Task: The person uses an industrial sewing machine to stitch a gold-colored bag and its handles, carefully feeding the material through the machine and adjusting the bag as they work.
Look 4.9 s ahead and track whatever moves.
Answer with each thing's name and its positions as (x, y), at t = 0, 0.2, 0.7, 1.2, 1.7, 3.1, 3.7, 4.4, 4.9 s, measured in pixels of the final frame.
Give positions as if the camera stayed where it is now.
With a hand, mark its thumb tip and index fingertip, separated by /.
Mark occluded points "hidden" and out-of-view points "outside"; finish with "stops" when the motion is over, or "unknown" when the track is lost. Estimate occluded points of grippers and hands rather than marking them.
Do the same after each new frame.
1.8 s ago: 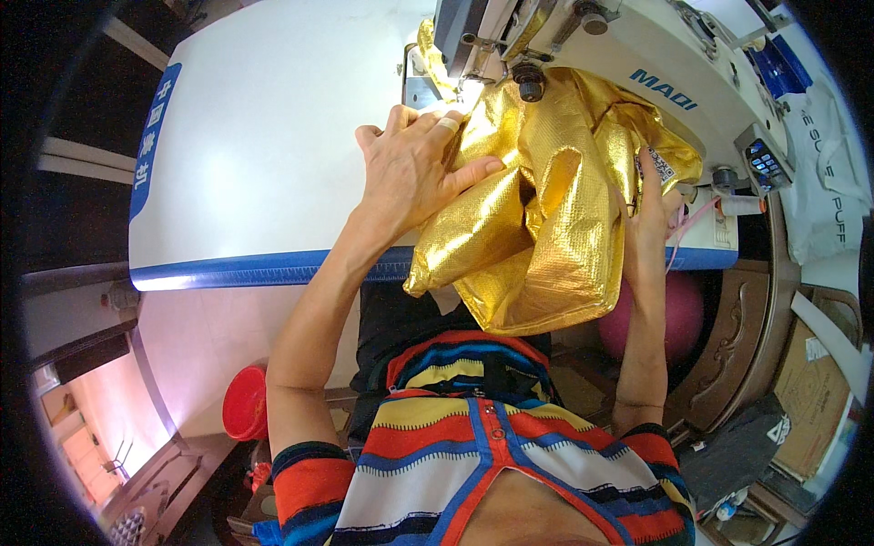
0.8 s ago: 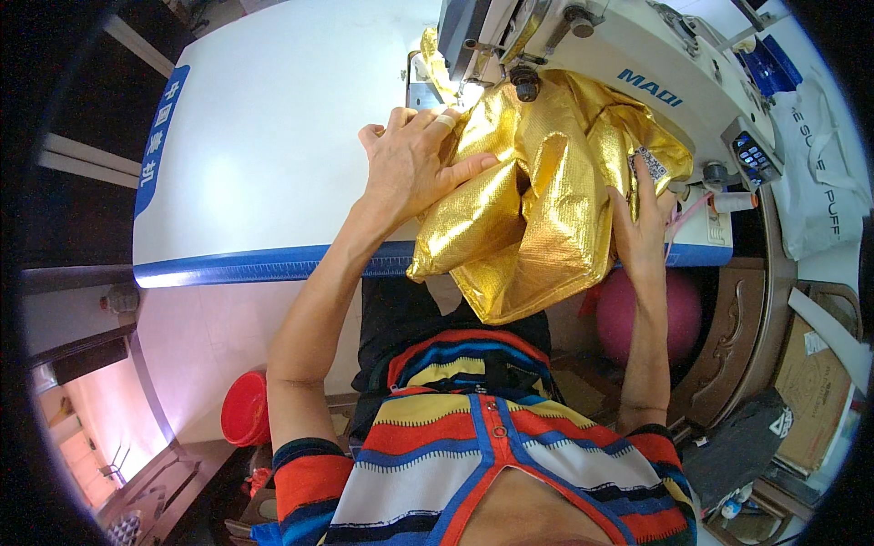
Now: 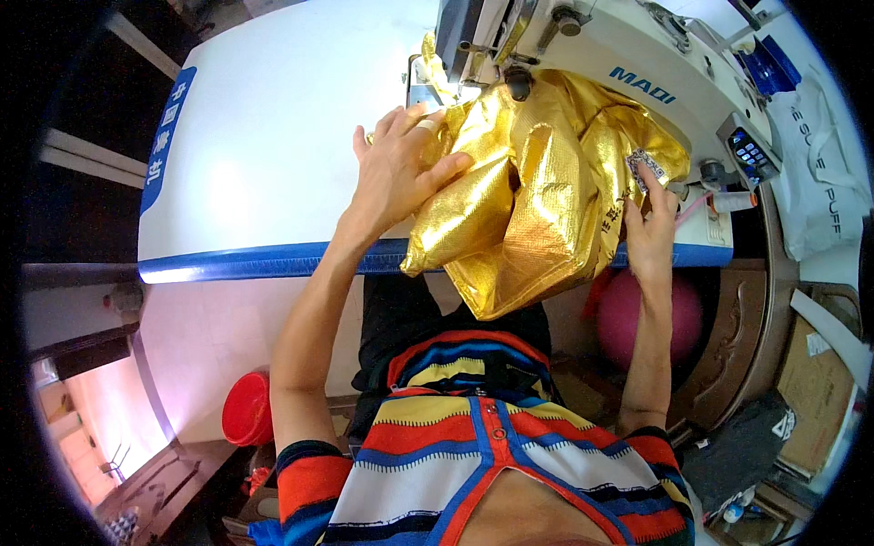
gold metallic tote bag: (539, 191) (536, 189) (536, 189) (501, 198) (367, 173) (298, 201) (298, 187) (298, 170) (306, 164)
left hand: (467, 160)/(433, 121) (434, 157)/(434, 135) (517, 370)/(493, 203) (342, 274)/(337, 178) (158, 124)/(166, 109) (418, 194)/(440, 178) (476, 147)/(474, 116) (417, 140)/(404, 141) (394, 136)/(420, 124)
right hand: (631, 200)/(642, 165) (628, 206)/(643, 171) (627, 217)/(645, 186) (567, 312)/(596, 263) (548, 262)/(561, 185) (372, 351)/(359, 332) (466, 210)/(470, 190) (443, 215)/(449, 200) (452, 208)/(453, 189)

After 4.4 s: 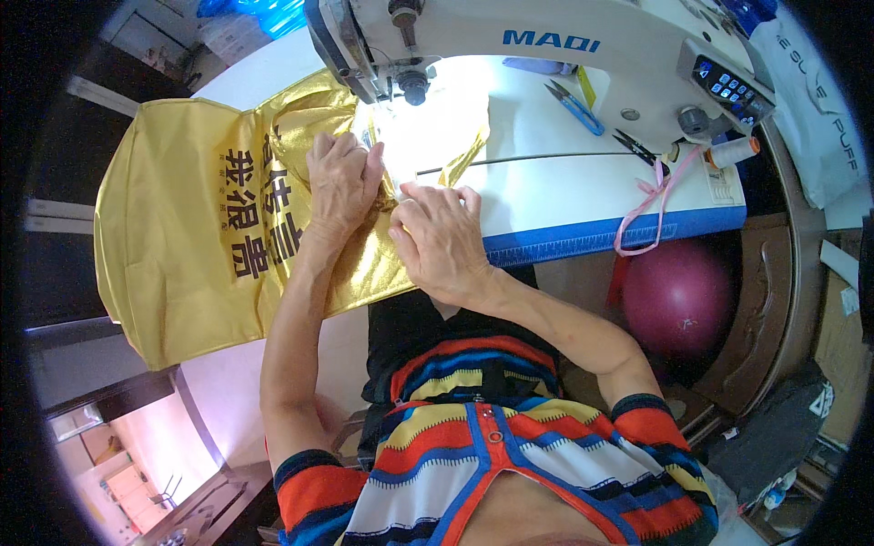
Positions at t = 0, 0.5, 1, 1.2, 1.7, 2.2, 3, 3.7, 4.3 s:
left hand: (374, 162)/(364, 165) (347, 166)/(370, 148) (350, 164)/(368, 151) (360, 165)/(376, 143) (369, 173)/(378, 168) (370, 171)/(380, 165) stops
right hand: (398, 232)/(401, 217) (397, 226)/(398, 208) (421, 113)/(430, 94) (434, 101)/(438, 87) (436, 102)/(441, 95) stops

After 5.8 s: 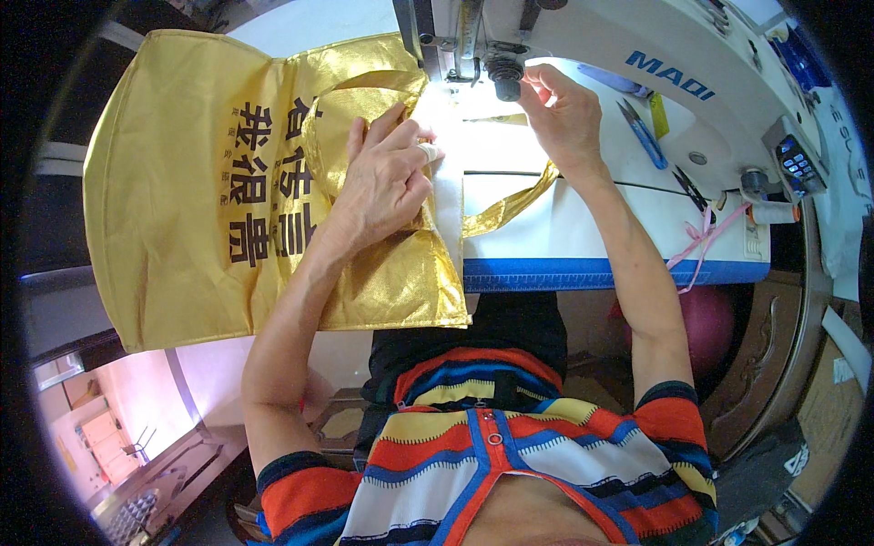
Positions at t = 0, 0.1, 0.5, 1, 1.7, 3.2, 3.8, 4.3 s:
left hand: (415, 171)/(430, 158) (414, 172)/(430, 157) (416, 175)/(434, 157) (425, 173)/(436, 158) (432, 170)/(444, 150) (429, 163)/(437, 153) (423, 153)/(433, 142) (420, 155)/(430, 145)
right hand: (501, 85)/(515, 80) (501, 85)/(515, 81) (503, 88)/(516, 85) (513, 118)/(547, 112) (500, 125)/(501, 110) (488, 117)/(522, 119) (494, 110)/(522, 95) (492, 110)/(515, 90)

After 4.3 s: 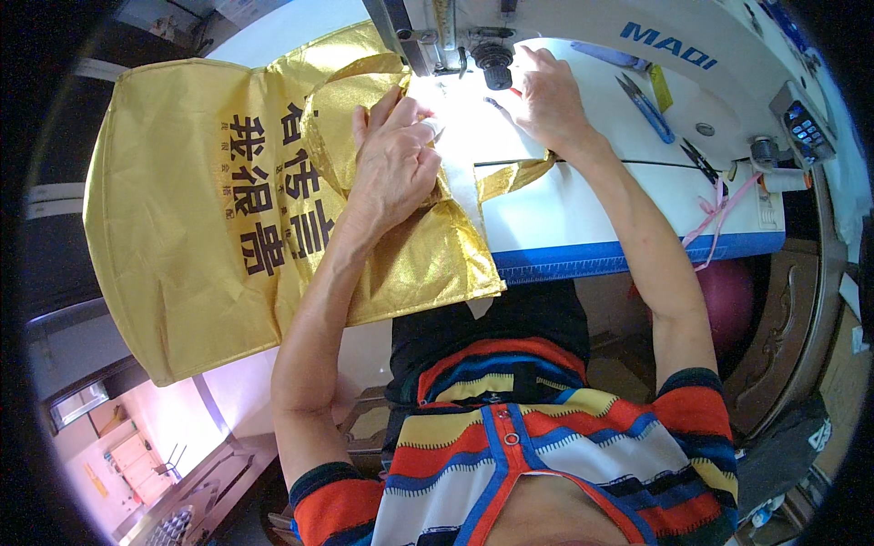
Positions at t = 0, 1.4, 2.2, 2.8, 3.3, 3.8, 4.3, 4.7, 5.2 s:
left hand: (424, 150)/(434, 139) (422, 150)/(433, 141) (425, 153)/(435, 143) (421, 153)/(433, 144) (423, 152)/(436, 142) (422, 150)/(438, 134) (419, 153)/(431, 138) (415, 152)/(430, 132) (410, 145)/(424, 122)
right hand: (492, 98)/(513, 75) (485, 75)/(511, 78) (488, 72)/(516, 73) (485, 73)/(511, 71) (486, 74)/(517, 76) (486, 74)/(518, 77) (487, 79)/(501, 61) (473, 84)/(502, 77) (467, 80)/(493, 77)

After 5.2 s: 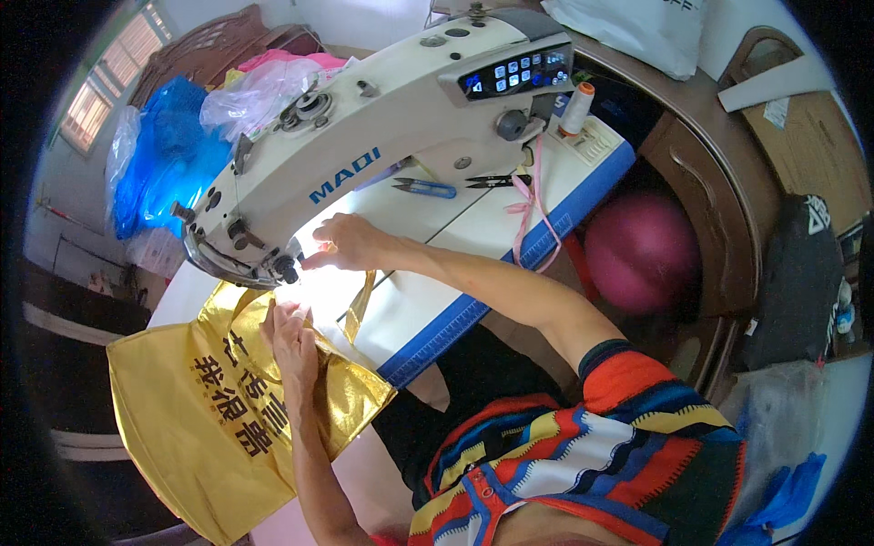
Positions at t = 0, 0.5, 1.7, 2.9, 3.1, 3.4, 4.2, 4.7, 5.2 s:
right hand: (307, 269)/(326, 251) (360, 254)/(366, 236) (412, 205)/(412, 201) (307, 247)/(297, 237) (307, 249)/(294, 235) (307, 253)/(292, 239) (309, 251)/(294, 247) (310, 253)/(292, 246) (308, 250)/(290, 237)

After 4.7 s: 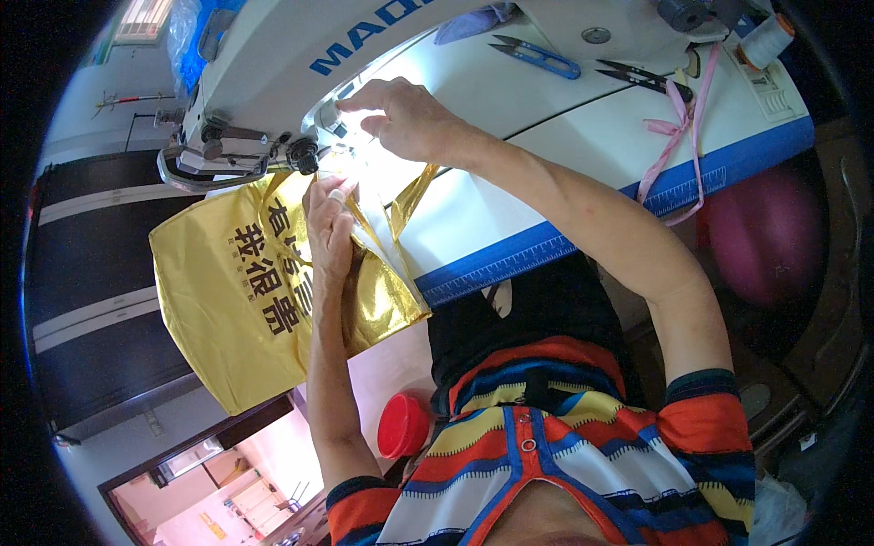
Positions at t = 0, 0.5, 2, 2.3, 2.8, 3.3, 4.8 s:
left hand: (346, 216)/(353, 185) (347, 215)/(354, 185) (349, 209)/(358, 181) (350, 208)/(361, 181) (350, 208)/(359, 180) (355, 206)/(368, 182) (357, 205)/(371, 183)
right hand: (364, 120)/(344, 110) (364, 116)/(343, 99) (344, 104)/(356, 97) (346, 106)/(360, 99) (357, 130)/(371, 119) (364, 132)/(385, 116) (374, 117)/(396, 117)

